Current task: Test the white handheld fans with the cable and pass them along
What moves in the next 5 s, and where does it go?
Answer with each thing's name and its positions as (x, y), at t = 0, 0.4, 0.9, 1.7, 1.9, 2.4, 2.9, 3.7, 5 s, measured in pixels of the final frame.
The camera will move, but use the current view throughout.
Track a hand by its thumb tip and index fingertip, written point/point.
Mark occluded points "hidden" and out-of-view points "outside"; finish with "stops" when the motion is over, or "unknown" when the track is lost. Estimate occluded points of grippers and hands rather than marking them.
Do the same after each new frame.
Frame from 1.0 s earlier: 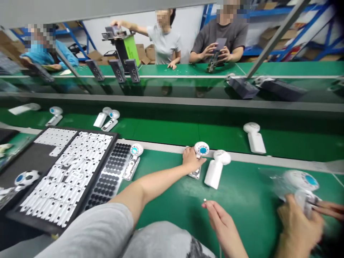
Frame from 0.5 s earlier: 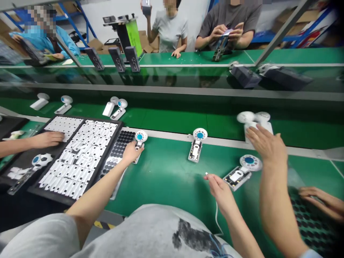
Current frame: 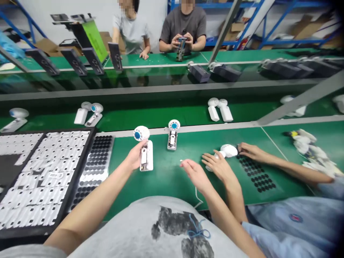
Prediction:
white test cable: (197, 195) (194, 205) (168, 171) (195, 193) (189, 184) (187, 176) (191, 184) (193, 202) (165, 174)
white handheld fan: (144, 147) (163, 159) (162, 166) (163, 134) (171, 133) stops
white handheld fan: (95, 115) (95, 115) (95, 115) (95, 115) (95, 115) (116, 104) (126, 114) (144, 157) (158, 169)
left hand: (148, 141)/(151, 146) (170, 154)/(170, 154) (171, 161)/(169, 159) (165, 132)/(164, 132) (172, 132)/(168, 131) (126, 109)/(117, 107) (133, 120)/(130, 117) (155, 156)/(149, 159) (170, 162)/(168, 157)
right hand: (182, 161)/(180, 168) (171, 166)/(169, 174) (168, 171)/(168, 181) (179, 159)/(178, 166) (178, 151)/(175, 157) (184, 144)/(178, 147) (183, 150)/(181, 157) (174, 166)/(171, 172) (166, 174)/(167, 183)

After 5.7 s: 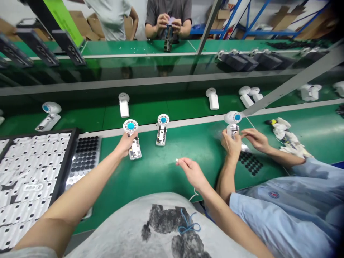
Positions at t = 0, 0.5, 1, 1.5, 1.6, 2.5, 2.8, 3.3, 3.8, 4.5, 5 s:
white test cable: (193, 195) (167, 159) (170, 153) (188, 187) (188, 191) (160, 171) (159, 173) (161, 173) (162, 175) (172, 176) (171, 198)
white handheld fan: (132, 138) (157, 129) (159, 125) stops
white handheld fan: (124, 105) (124, 105) (132, 98) (150, 137) (152, 145) (152, 168) (151, 168) (154, 166) (155, 169) (136, 154) (150, 135)
left hand: (141, 133)/(139, 134) (161, 129)/(155, 127) (140, 103)/(131, 97) (152, 138)/(158, 139) (154, 142)/(160, 145) (151, 147)/(154, 161) (150, 148)/(154, 161) (146, 144)/(158, 156) (155, 151)/(159, 164) (148, 142)/(147, 147) (156, 127)/(153, 130)
right hand: (177, 159)/(175, 166) (169, 158)/(167, 165) (172, 148)/(171, 155) (171, 154)/(167, 159) (170, 156)/(166, 162) (162, 170)/(162, 179) (159, 174)/(161, 182) (164, 173)/(162, 180) (162, 176)/(163, 184) (174, 173)/(173, 182) (160, 155)/(156, 160)

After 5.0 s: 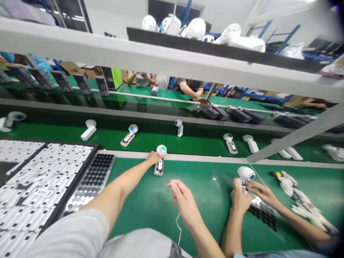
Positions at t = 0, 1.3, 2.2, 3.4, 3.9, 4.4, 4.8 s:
white test cable: (178, 224) (177, 218) (160, 206) (177, 198) (178, 195) (177, 183) (183, 202)
white handheld fan: (160, 160) (237, 174) stops
white handheld fan: (130, 135) (142, 169) (153, 195) (164, 170) (179, 157) stops
white handheld fan: (89, 130) (89, 130) (89, 130) (89, 130) (89, 130) (129, 145) (161, 157)
left hand: (167, 154)/(163, 156) (152, 160)/(153, 168) (161, 187)/(161, 185) (168, 156)/(169, 166) (173, 142)/(169, 140) unknown
right hand: (173, 179)/(167, 183) (163, 179)/(160, 185) (162, 203)/(161, 213) (184, 194)/(182, 200) (221, 168)/(212, 172) (198, 177)/(194, 182) (179, 179)/(173, 185)

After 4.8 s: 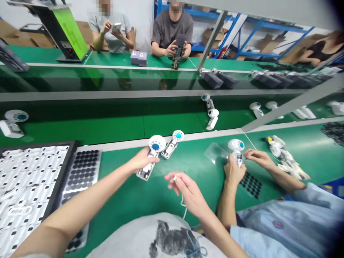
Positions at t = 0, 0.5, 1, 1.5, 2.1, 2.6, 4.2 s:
white test cable: (183, 204) (190, 225) (159, 202) (159, 206) (159, 206) (188, 192) (164, 174)
white handheld fan: (151, 156) (156, 203) (148, 229) (147, 224) (147, 211) (130, 169) (179, 149)
white handheld fan: (13, 123) (13, 123) (13, 123) (13, 123) (13, 123) (13, 123) (96, 121)
left hand: (159, 159)/(157, 152) (160, 178)/(161, 182) (156, 182)/(156, 185) (155, 184)/(155, 190) (155, 186)/(154, 191) (134, 162)/(133, 163) (103, 126)/(104, 122)
right hand: (176, 178)/(169, 183) (179, 182)/(174, 188) (161, 202)/(161, 212) (159, 206)/(158, 216) (159, 206)/(160, 216) (187, 194)/(184, 200) (164, 175)/(163, 180)

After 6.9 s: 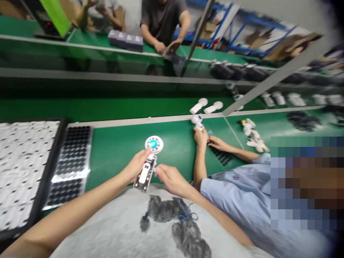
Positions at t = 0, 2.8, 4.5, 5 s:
white test cable: (155, 170) hidden (151, 163) (159, 160)
white handheld fan: (149, 163) (203, 123) stops
white handheld fan: outside outside (139, 136) (126, 141)

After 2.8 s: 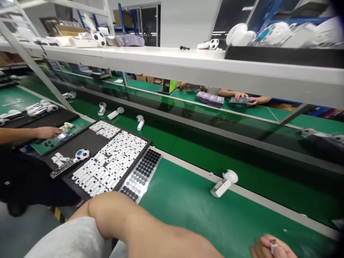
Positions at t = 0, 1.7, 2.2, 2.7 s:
white test cable: hidden (216, 247) (229, 254) (209, 222)
white handheld fan: (140, 123) (210, 203) (194, 196) (205, 208)

